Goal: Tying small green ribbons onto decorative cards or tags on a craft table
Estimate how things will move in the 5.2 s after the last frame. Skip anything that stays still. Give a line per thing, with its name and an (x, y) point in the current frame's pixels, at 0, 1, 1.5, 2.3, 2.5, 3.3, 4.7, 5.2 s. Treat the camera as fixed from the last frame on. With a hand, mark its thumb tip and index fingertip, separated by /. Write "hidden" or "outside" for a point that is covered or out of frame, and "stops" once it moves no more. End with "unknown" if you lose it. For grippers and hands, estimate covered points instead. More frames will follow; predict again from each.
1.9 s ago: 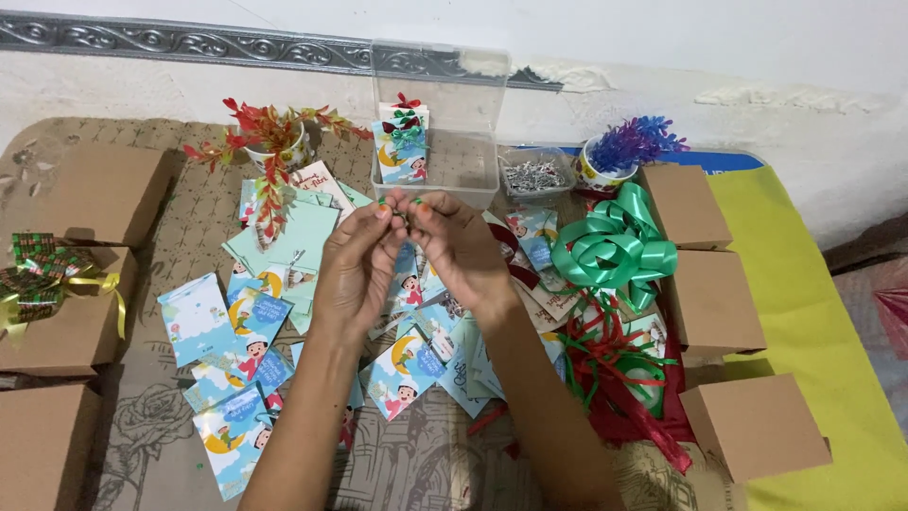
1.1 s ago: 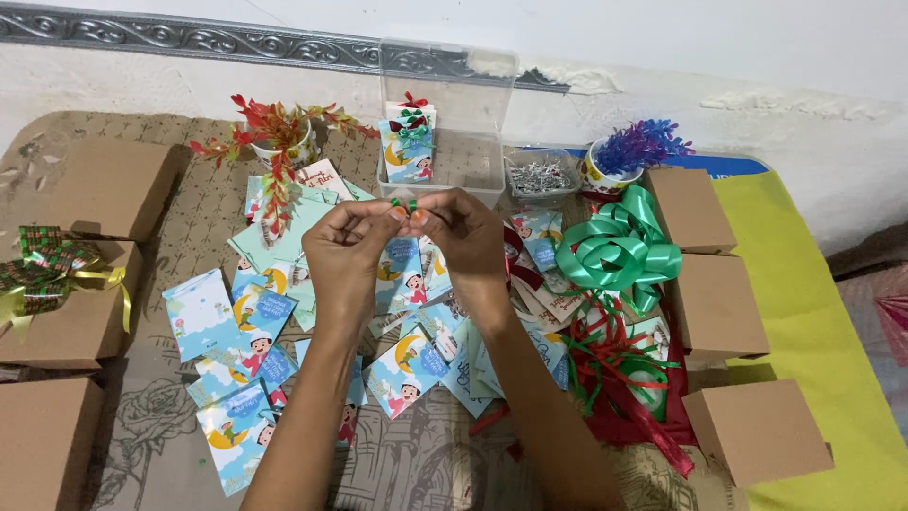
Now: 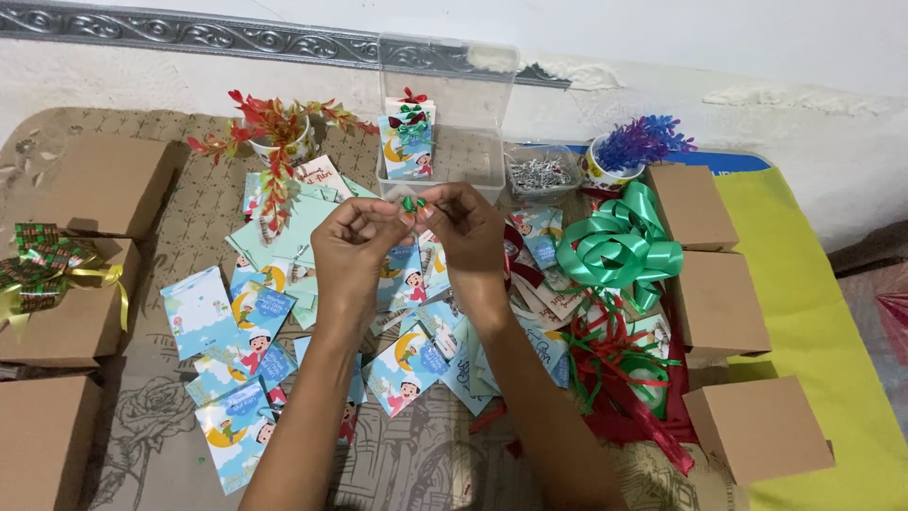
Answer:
small thin green ribbon: (411, 204) (405, 205) (406, 209) (402, 207) (403, 209) (401, 213) (393, 219) (393, 222)
left hand: (409, 219)/(400, 207) (401, 217)/(401, 204) (402, 218)/(405, 213) (394, 210)/(389, 201) (395, 213)/(387, 203) (389, 214)/(393, 202) (387, 227)/(390, 211) (388, 230)/(394, 217)
right hand: (424, 204)/(423, 193) (414, 209)/(411, 203) (416, 207)/(412, 201) (410, 211)/(405, 208) (414, 209)/(408, 204) (418, 207)/(411, 201) (402, 214)/(397, 214) (406, 217)/(392, 218)

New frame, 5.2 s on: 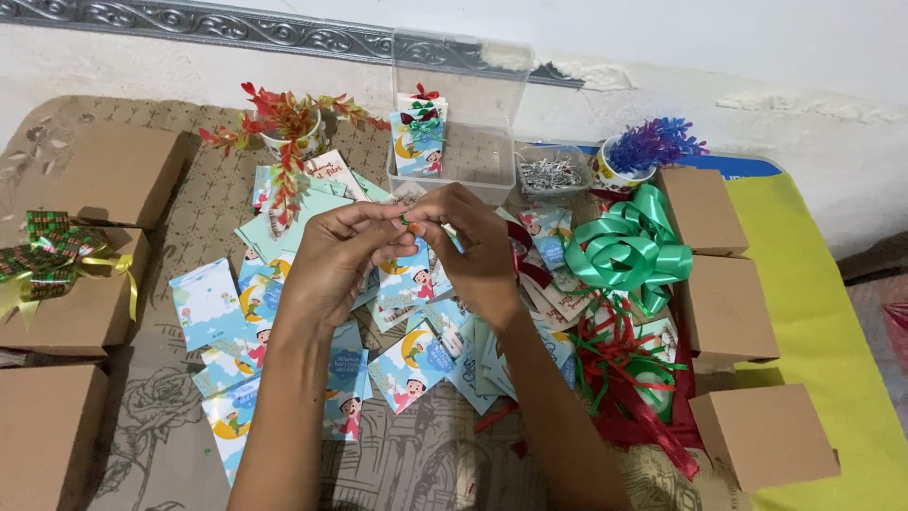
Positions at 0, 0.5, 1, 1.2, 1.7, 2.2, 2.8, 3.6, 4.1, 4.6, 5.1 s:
small thin green ribbon: (406, 220) (415, 225) (416, 225) (411, 220) (412, 221) (409, 226) (412, 229) (433, 228) stops
left hand: (400, 228)/(406, 214) (408, 235)/(413, 222) (417, 238)/(416, 221) (411, 224)/(413, 215) (419, 229)/(414, 213) (403, 225)/(401, 222) (412, 229)/(408, 222) (427, 228)/(429, 221) stops
right hand: (420, 216)/(406, 216) (422, 223)/(414, 224) (423, 224)/(421, 209) (417, 220)/(416, 210) (425, 220)/(421, 214) (422, 214)/(415, 221) (424, 223)/(417, 230) (436, 224)/(432, 219) (436, 221)/(430, 215) (441, 219)/(435, 213) (450, 216)/(432, 208)

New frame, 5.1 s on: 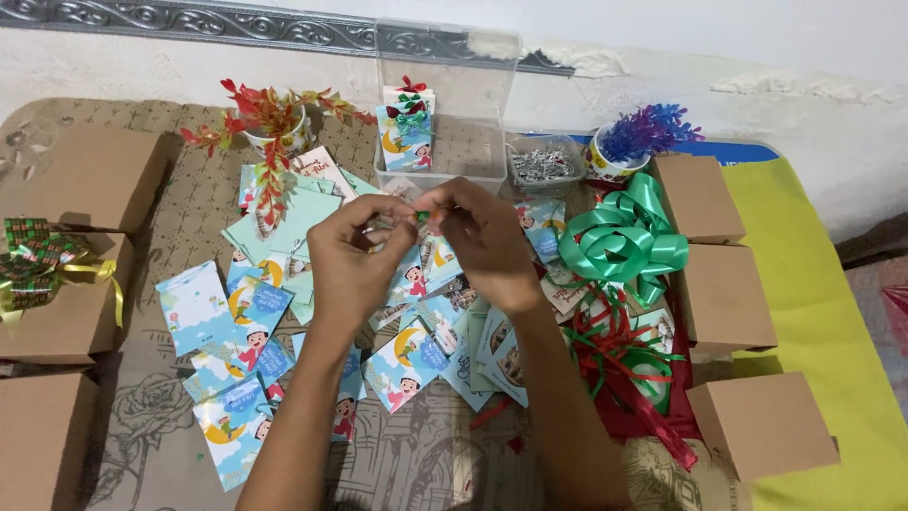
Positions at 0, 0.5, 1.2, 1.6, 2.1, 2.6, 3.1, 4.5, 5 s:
small thin green ribbon: (421, 217) (415, 213) (415, 204) (422, 208) (401, 222) (413, 215) (414, 204) stops
left hand: (411, 223)/(414, 213) (406, 220)/(409, 208) (407, 214)/(408, 204) (379, 231)/(395, 222) (391, 235)/(399, 234) (377, 203)/(387, 196) (383, 201)/(392, 195) (403, 210)/(401, 196) (405, 212)/(402, 198)
right hand: (439, 211)/(420, 203) (420, 208)/(408, 198) (430, 203)/(429, 198) (471, 184)/(470, 180) (429, 221)/(418, 221) (433, 225)/(430, 235) (440, 194)/(435, 197) (425, 206)/(421, 200) (423, 206)/(427, 193)

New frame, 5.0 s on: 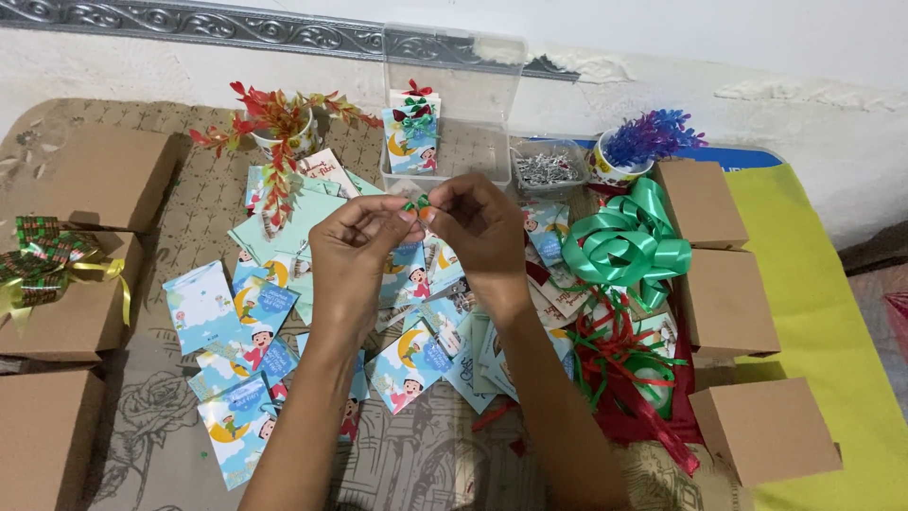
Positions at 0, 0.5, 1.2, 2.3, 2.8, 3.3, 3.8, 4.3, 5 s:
small thin green ribbon: (417, 203) (414, 207) (417, 207) (405, 211) (412, 225) (419, 228) (415, 217) stops
left hand: (410, 214)/(407, 200) (405, 211)/(406, 202) (406, 212)/(407, 199) (397, 223)/(398, 208) (407, 230)/(410, 212) (423, 241)/(422, 219) (409, 218)/(414, 208) (404, 219)/(406, 214) (409, 227)/(411, 213)
right hand: (427, 208)/(431, 196) (425, 207)/(422, 197) (429, 209)/(426, 199) (418, 207)/(405, 209) (423, 216)/(409, 220) (423, 226)/(425, 207) (418, 220)/(417, 213) stops

